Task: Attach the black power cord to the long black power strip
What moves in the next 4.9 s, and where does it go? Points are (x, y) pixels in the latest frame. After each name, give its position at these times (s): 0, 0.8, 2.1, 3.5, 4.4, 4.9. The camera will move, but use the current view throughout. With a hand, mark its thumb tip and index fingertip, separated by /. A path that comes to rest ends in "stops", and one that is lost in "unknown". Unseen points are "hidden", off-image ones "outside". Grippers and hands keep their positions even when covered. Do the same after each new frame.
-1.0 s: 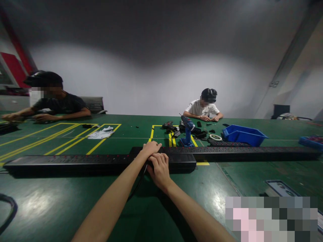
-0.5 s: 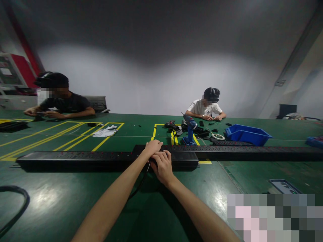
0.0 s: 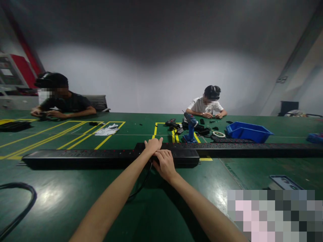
black power cord: (143, 183) (145, 180) (144, 180) (144, 179) (147, 176) (145, 180)
left hand: (163, 137)/(159, 142) (161, 133)/(161, 136) (148, 148)/(153, 147) (149, 149)/(150, 140) unknown
right hand: (154, 160)/(154, 154) (155, 156)/(153, 151) (155, 154)/(152, 147) (157, 150)/(159, 139) (151, 119)/(151, 118) (143, 144)/(146, 141)

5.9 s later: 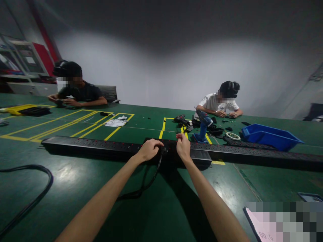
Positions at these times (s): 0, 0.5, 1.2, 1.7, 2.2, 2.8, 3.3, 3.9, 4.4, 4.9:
right hand: (181, 139)/(176, 135) (179, 143)/(173, 142) (179, 144)/(173, 142) (178, 144)/(173, 142) (166, 153)/(161, 143) (162, 154)/(160, 147) (163, 154)/(161, 147) (164, 151)/(161, 148) (161, 151)/(162, 148) (163, 161)/(161, 144)

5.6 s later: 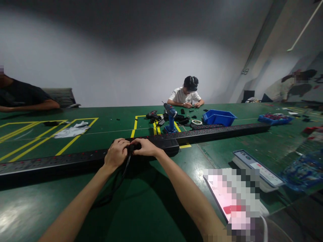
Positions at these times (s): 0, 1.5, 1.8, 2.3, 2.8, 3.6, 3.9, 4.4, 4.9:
right hand: (132, 152)/(130, 144) (131, 153)/(130, 144) (132, 152)/(130, 144) (129, 150)/(129, 143) (133, 155)/(129, 144) (133, 144)/(130, 141) (130, 146)/(131, 143) (131, 154)/(129, 144) (132, 151)/(131, 144)

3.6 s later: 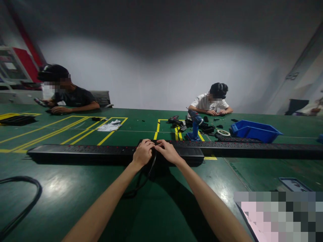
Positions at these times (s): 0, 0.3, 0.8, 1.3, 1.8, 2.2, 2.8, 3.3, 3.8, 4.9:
right hand: (158, 147)/(155, 144) (155, 149)/(156, 147) (156, 157)/(155, 147) (156, 154)/(155, 147) (154, 151)/(157, 148) (157, 155)/(156, 145) (157, 153)/(155, 147) (155, 150)/(155, 148) (156, 159)/(155, 148) (154, 149)/(153, 156)

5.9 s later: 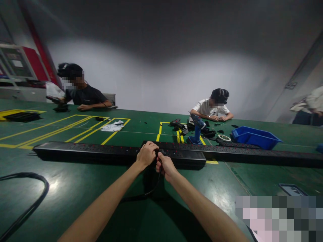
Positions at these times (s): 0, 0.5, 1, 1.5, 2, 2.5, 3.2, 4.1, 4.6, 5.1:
black power cord: (158, 182) (159, 180) (159, 182) (159, 184) (159, 183) (158, 182) (158, 178) (158, 179) (170, 177) (161, 188)
right hand: (159, 152)/(158, 159) (160, 149)/(159, 153) (159, 150)/(159, 156) (159, 152)/(158, 159) (159, 148)/(160, 154) (158, 149)/(159, 154) (164, 155)/(163, 146) (163, 154)/(160, 149) (166, 155)/(164, 149) (163, 172)/(158, 167)

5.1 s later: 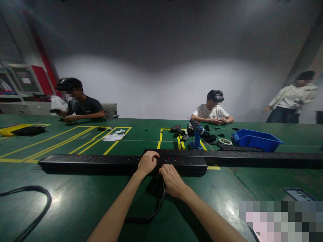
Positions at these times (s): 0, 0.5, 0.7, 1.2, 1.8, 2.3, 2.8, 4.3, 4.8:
black power cord: (163, 197) (164, 197) (164, 197) (164, 197) (164, 197) (164, 197) (164, 198) (156, 181) (155, 181)
long black power strip: (123, 164) (121, 164) (121, 164) (123, 164) (116, 163) (116, 163) (116, 164) (113, 164) (113, 164)
left hand: (153, 158)/(159, 156) (155, 154)/(155, 149) (157, 155)/(153, 148) (156, 157)/(150, 147) (150, 156)/(145, 149) (150, 156)/(146, 149) (158, 184)/(170, 179) (163, 158)/(166, 154) (164, 158)/(165, 153)
right hand: (164, 180)/(159, 174) (210, 158)/(210, 155) (207, 157)/(205, 157) (204, 156)/(202, 160) (195, 159)/(194, 159) (196, 157)/(196, 155) (205, 156)/(202, 157) (203, 157)/(200, 159) (181, 163)/(179, 160)

